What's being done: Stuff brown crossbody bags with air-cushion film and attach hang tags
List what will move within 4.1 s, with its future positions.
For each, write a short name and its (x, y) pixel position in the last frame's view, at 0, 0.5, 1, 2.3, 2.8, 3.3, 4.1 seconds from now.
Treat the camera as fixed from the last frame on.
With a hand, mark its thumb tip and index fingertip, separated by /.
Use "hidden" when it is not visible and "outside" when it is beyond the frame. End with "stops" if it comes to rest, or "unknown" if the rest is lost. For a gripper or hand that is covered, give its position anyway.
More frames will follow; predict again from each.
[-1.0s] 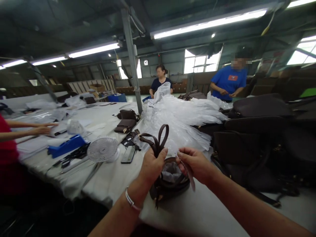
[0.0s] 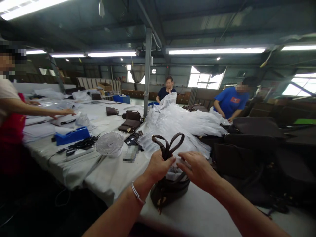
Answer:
small white wrapping sheet: (177, 165) (193, 184) (188, 191) (177, 170) (179, 164) (178, 158) (182, 155)
left hand: (174, 158)/(172, 158) (186, 160)/(182, 150) (182, 155)/(177, 144) (173, 149)/(174, 157) (177, 154)/(180, 153) (177, 157)/(179, 157) (180, 164)/(179, 165)
right hand: (181, 163)/(181, 163) (179, 161)/(182, 166) (186, 154)/(181, 158) (184, 180)/(175, 165) (180, 153)/(177, 148) (178, 152)/(178, 151) (180, 138)/(181, 144)

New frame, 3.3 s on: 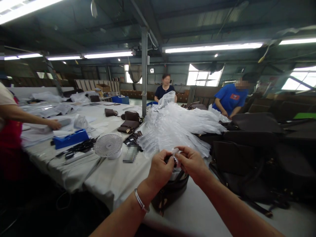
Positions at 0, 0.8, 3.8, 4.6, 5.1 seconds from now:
brown crossbody bag: (170, 188) (172, 185) (176, 181) (170, 183) (168, 180)
left hand: (173, 157)/(176, 157) (177, 164)/(176, 165) (185, 169)/(185, 169) (164, 191)/(165, 168) (162, 190)/(162, 174)
right hand: (174, 152)/(174, 150) (176, 137)/(178, 143) (182, 190)/(182, 184) (168, 178)/(162, 181) unknown

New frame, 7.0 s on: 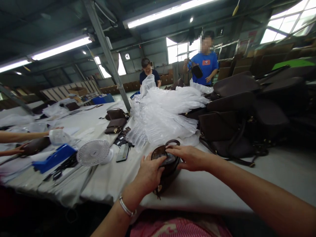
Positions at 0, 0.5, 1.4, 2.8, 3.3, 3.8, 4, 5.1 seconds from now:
brown crossbody bag: (166, 167) (166, 168) (164, 170) (164, 168) (163, 168) (161, 172) (158, 172) (156, 174)
left hand: (161, 169)/(167, 158) (168, 173)/(161, 162) (171, 161)/(168, 153) (170, 157)/(168, 158) (173, 156)/(169, 156) (166, 164)/(166, 157) (161, 167)/(160, 162) (154, 167)/(153, 163)
right hand: (178, 167)/(165, 152) (173, 167)/(173, 161) (181, 157)/(171, 154) (180, 153)/(177, 155) (178, 149)/(179, 152) (168, 157)/(165, 160) (166, 157)/(164, 160) (160, 159)/(160, 164)

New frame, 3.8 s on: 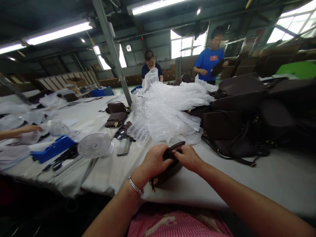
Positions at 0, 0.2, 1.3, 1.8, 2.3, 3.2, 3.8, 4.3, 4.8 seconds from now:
brown crossbody bag: (166, 167) (163, 167) (160, 169) (155, 171) (153, 173) (156, 170) (155, 170) (155, 167) (158, 169)
left hand: (171, 159)/(171, 152) (167, 163)/(165, 157) (159, 162)/(157, 158) (149, 171)/(143, 157) (137, 170)/(141, 162) (154, 174)/(147, 170) (151, 171)/(149, 161) (150, 168)/(148, 170) (150, 167)/(145, 153)
right hand: (173, 152)/(170, 155) (171, 152)/(168, 155) (165, 154)/(165, 159) (158, 157)/(159, 161) (156, 157)/(157, 161) (156, 157)/(157, 161) (156, 156)/(157, 160) (155, 156)/(156, 160) (148, 165)/(150, 170)

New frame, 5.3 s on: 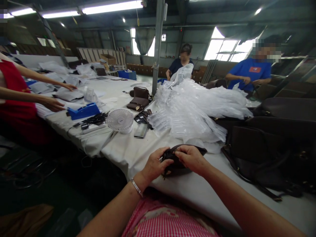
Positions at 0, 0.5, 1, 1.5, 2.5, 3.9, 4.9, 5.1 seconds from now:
brown crossbody bag: (181, 162) (183, 163) (182, 162) (185, 162) (191, 164) (180, 151) stops
left hand: (172, 161)/(171, 149) (173, 161)/(172, 150) (172, 159)/(172, 152) (173, 157)/(174, 155) (179, 155)/(183, 154) (177, 152)/(180, 151) stops
right hand: (176, 153)/(178, 159) (178, 153)/(180, 158) (180, 148)/(177, 151) (179, 147)/(180, 153) (198, 147)/(197, 149) (180, 146)/(180, 151) (182, 149)/(182, 153) (188, 147)/(186, 145)

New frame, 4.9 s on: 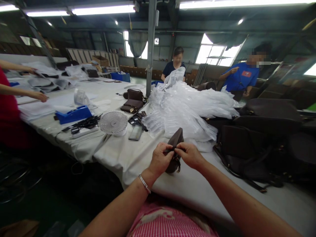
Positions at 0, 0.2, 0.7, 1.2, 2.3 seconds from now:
brown crossbody bag: (174, 151) (175, 151) (176, 150) (178, 153) (185, 155)
left hand: (172, 152)/(173, 149) (172, 151)/(174, 150) (179, 157)/(174, 150) (180, 154)/(175, 146) (181, 156)/(178, 144)
right hand: (176, 149)/(176, 153) (182, 147)/(180, 145) (178, 147)/(178, 147) (176, 151)/(177, 154) (199, 152)/(197, 150)

